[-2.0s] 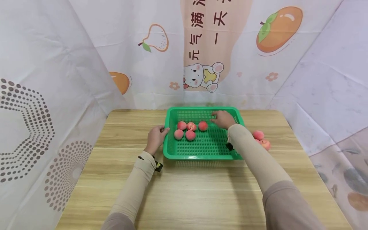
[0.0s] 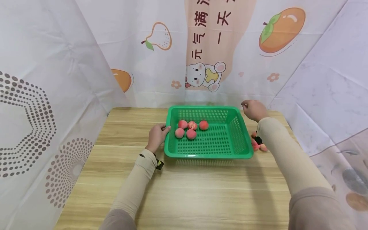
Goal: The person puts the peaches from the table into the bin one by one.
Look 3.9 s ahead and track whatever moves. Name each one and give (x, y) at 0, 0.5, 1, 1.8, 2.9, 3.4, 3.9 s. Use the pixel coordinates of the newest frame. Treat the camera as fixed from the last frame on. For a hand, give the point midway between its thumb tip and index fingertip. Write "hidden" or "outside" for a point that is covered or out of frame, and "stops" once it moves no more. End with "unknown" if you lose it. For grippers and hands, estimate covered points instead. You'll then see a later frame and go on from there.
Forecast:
right hand: (247, 105) (253, 108) (258, 113) (259, 123) (261, 134) (260, 137) (259, 138)

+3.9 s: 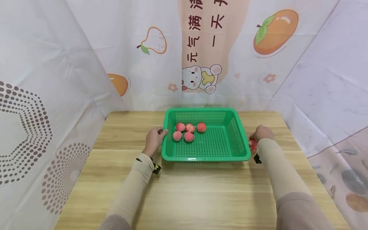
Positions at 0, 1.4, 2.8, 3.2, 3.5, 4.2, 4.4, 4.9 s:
pink peach: (252, 137) (253, 136) (252, 120) (250, 116) (248, 113) (242, 111) (241, 110) (236, 108)
right hand: (258, 139) (258, 138) (257, 118) (255, 113) (253, 111) (247, 108) (246, 108) (240, 106)

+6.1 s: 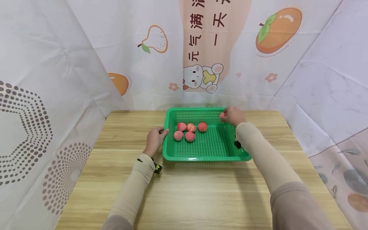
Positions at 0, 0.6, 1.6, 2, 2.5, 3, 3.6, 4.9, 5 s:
pink peach: (223, 117) (220, 124) (218, 127) stops
right hand: (226, 115) (224, 123) (223, 127) (222, 126) (223, 123) (224, 121) (226, 118) (238, 112) (239, 112)

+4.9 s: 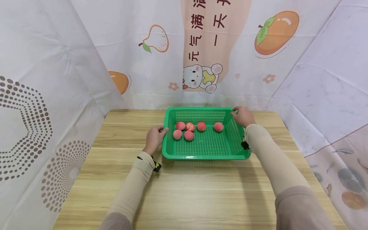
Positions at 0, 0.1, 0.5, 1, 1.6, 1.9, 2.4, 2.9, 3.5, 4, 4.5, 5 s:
right hand: (236, 112) (237, 112) (242, 111) (247, 112) (255, 117) (257, 124) (254, 134) (256, 142) (254, 144) (253, 144) (253, 143) (253, 139)

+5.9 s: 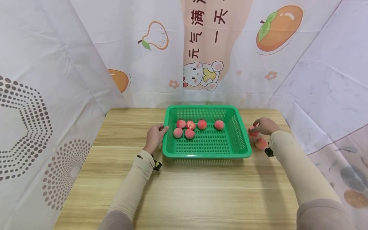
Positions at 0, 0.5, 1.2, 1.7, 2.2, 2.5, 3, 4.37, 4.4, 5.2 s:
red-pink peach: (254, 132) (254, 128) (254, 123) (254, 121) (252, 119) (251, 118) (250, 116) (245, 112) (245, 112) (239, 112)
right hand: (256, 129) (257, 126) (258, 121) (257, 118) (255, 116) (254, 116) (253, 114) (249, 110) (249, 110) (241, 110)

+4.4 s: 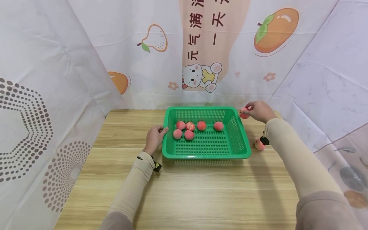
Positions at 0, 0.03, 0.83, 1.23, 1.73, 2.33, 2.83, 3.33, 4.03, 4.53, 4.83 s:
red-pink peach: (244, 113) (244, 113) (238, 113) (233, 113) (227, 117) (220, 120) (216, 122) (212, 125) (208, 130) (208, 133) (207, 134)
right hand: (248, 111) (247, 111) (240, 111) (235, 111) (229, 114) (223, 117) (218, 120) (213, 124) (210, 128) (209, 131) (208, 132)

